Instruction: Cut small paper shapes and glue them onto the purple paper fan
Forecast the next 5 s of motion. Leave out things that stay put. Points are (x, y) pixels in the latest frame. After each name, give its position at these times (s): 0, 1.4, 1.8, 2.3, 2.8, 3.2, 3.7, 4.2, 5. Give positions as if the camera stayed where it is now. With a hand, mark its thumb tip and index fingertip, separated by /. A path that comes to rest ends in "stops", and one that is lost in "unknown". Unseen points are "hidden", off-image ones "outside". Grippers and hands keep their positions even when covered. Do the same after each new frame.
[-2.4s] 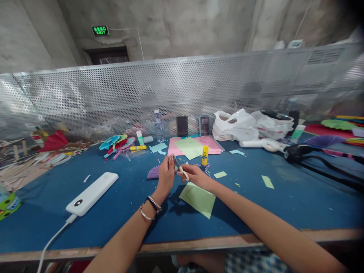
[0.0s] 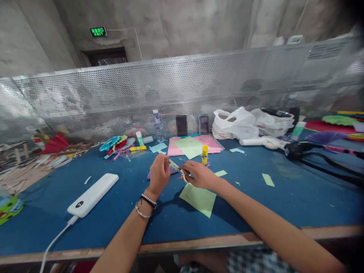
tiny light green paper piece: (170, 162) (165, 156) (165, 157) (163, 157) (167, 157) (167, 157) (167, 157) (168, 159) (168, 160)
left hand: (168, 159)/(169, 164) (163, 154)/(165, 162) (164, 154)/(167, 161) (161, 153)/(164, 161) (166, 155)/(166, 163) (166, 157)/(167, 163) (166, 157)/(168, 164) (168, 158)/(171, 165) (170, 160)/(172, 166)
right hand: (187, 175)/(187, 176) (187, 176)/(177, 170) (185, 181)/(176, 168) (186, 172)/(181, 166) (182, 176)/(181, 177) stops

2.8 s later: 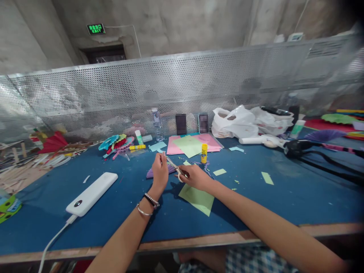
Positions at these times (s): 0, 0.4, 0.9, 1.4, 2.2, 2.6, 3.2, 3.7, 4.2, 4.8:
small white-handled scissors: (177, 169) (178, 169) (178, 169) (177, 168) (176, 167) (176, 167) (175, 167) (174, 168) (174, 168) (183, 161)
left hand: (165, 154)/(165, 162) (164, 156)/(165, 162) (165, 155)/(167, 163) (167, 157)/(170, 164) (168, 158)/(171, 165) (167, 158)/(170, 165) (166, 160)/(169, 165) (165, 162)/(168, 165) (167, 161)/(170, 166) (168, 158)/(170, 163)
right hand: (181, 175)/(180, 175) (182, 175)/(179, 174) (183, 174)/(180, 175) (182, 174)/(181, 175) (181, 175)/(182, 175) (181, 175)/(181, 175) (180, 176)/(180, 174) (179, 177)/(179, 176) (179, 176)/(178, 177) (190, 166)/(183, 157)

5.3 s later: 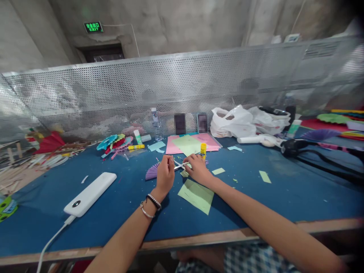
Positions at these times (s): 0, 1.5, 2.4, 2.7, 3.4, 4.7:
tiny light green paper piece: hidden (182, 161) (186, 158) (192, 156) (190, 158) (186, 159)
left hand: (172, 159)/(173, 162) (181, 162)/(182, 165) (175, 156)/(174, 163) (174, 157)/(170, 163) (173, 167)/(170, 163) (180, 158)/(181, 160)
right hand: (185, 165)/(184, 163) (184, 166)/(187, 173) (186, 159)/(188, 166) (194, 154)/(196, 159) (192, 155)/(193, 160) (189, 158)/(189, 163)

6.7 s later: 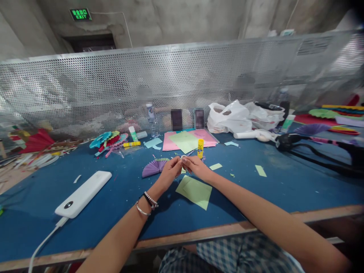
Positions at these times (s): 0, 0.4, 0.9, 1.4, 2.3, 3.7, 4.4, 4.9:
left hand: (183, 160)/(180, 168) (182, 158)/(178, 167) (180, 157)/(179, 166) (180, 158)/(177, 166) (177, 154)/(177, 163) (176, 154)/(177, 161) (176, 155)/(176, 152) (176, 159)/(175, 152)
right hand: (183, 159)/(188, 171) (184, 157)/(185, 166) (182, 156)/(183, 164) (183, 155)/(182, 163) (183, 156)/(181, 162) (194, 148)/(200, 156) stops

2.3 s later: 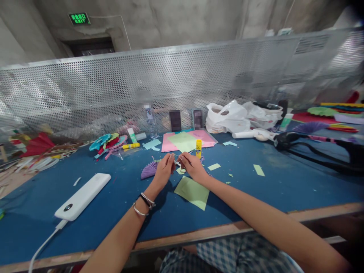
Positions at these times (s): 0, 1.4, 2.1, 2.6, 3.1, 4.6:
left hand: (174, 155)/(175, 164) (174, 155)/(175, 163) (174, 156)/(175, 153) (174, 160)/(173, 153) (175, 162)/(177, 158) (177, 157)/(175, 159)
right hand: (181, 157)/(179, 163) (191, 149)/(198, 157) stops

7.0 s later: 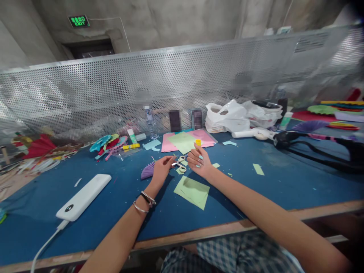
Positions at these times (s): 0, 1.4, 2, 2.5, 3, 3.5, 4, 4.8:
tiny light green paper piece: hidden hidden (171, 157) (163, 154) (163, 153) (166, 154) (172, 155) (174, 157)
left hand: (175, 157)/(176, 158) (173, 155)/(176, 159) (173, 155)/(175, 163) (162, 151)/(165, 158) (162, 152)/(166, 156) (167, 154)/(170, 159) (172, 157)/(175, 158) (174, 161)/(176, 160)
right hand: (195, 143)/(202, 159) (192, 143)/(194, 154) (190, 145)/(191, 154) (180, 168)/(171, 155) (178, 171)/(166, 158) (180, 168)/(169, 155) (181, 163)/(174, 154) (179, 160)/(174, 156)

